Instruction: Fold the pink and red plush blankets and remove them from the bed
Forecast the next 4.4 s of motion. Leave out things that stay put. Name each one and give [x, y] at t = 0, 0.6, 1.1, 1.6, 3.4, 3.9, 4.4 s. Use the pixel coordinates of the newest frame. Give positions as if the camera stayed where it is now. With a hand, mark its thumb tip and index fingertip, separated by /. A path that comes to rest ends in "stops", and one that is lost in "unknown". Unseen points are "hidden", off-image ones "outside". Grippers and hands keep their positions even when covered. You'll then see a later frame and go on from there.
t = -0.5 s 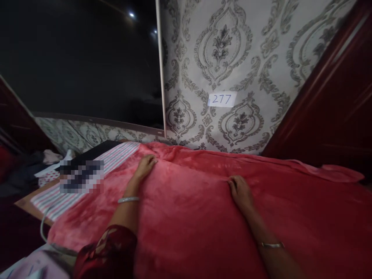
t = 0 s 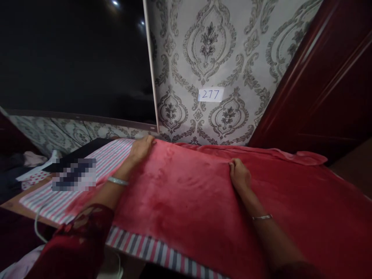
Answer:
red plush blanket: [232, 208] [232, 194] [213, 188] [207, 185] [199, 185] [201, 187] [202, 186]
left hand: [153, 142]/[153, 142] [138, 141]/[135, 142] unknown
right hand: [231, 162]/[228, 162] [243, 169]/[238, 168] [228, 185]/[226, 185] [222, 189]/[223, 190] [311, 201]/[304, 201] [368, 202]/[352, 196] [364, 215]/[346, 201]

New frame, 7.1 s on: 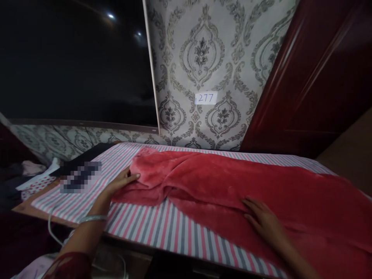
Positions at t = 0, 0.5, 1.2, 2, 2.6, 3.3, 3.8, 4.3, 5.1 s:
red plush blanket: [238, 194] [245, 187] [238, 199] [243, 206] [239, 204] [237, 206] [236, 200] [244, 199] [221, 197]
left hand: [142, 173]/[141, 169] [162, 179]/[165, 178] [144, 196]/[142, 204] [160, 189]/[159, 189] [159, 151]/[161, 147] [168, 152]/[164, 149] [168, 154]/[166, 151] [153, 178]/[147, 178] [145, 190]/[147, 187]
right hand: [246, 211]/[239, 201] [225, 194]/[217, 183] [205, 187]/[197, 185] [206, 188]/[200, 185] [173, 167]/[173, 166] [179, 182]/[178, 177] [182, 175]/[182, 174] [198, 164]/[198, 161] [178, 197]/[176, 188]

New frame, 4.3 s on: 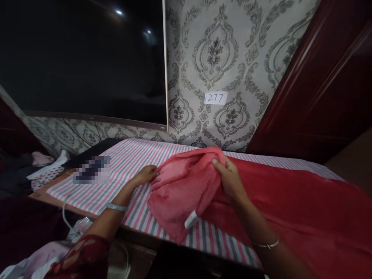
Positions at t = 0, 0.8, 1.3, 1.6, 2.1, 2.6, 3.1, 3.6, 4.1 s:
red plush blanket: [256, 198] [231, 194] [225, 192] [227, 192] [231, 193] [250, 194] [250, 195] [252, 195] [236, 194]
left hand: [162, 173]/[157, 173] [157, 184]/[158, 181] [153, 186]/[155, 190] [150, 184]/[154, 185] [149, 180]/[155, 183] [154, 182]/[156, 183] [155, 195]/[152, 184] [170, 171]/[178, 163] [128, 128]/[127, 129]
right hand: [212, 160]/[209, 158] [187, 193]/[185, 184] [180, 203]/[183, 205] [189, 176]/[193, 176] [164, 179]/[167, 177] [163, 179]/[162, 173] [195, 168]/[193, 161] [184, 171]/[174, 174] [212, 162]/[203, 148]

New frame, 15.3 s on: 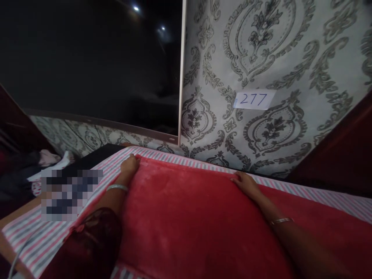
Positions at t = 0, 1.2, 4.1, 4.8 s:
red plush blanket: [227, 229] [233, 231] [250, 207] [332, 271]
left hand: [139, 158]/[134, 158] [104, 202]/[100, 198] [217, 200]/[216, 192] unknown
right hand: [232, 177]/[231, 176] outside/[182, 262] unknown

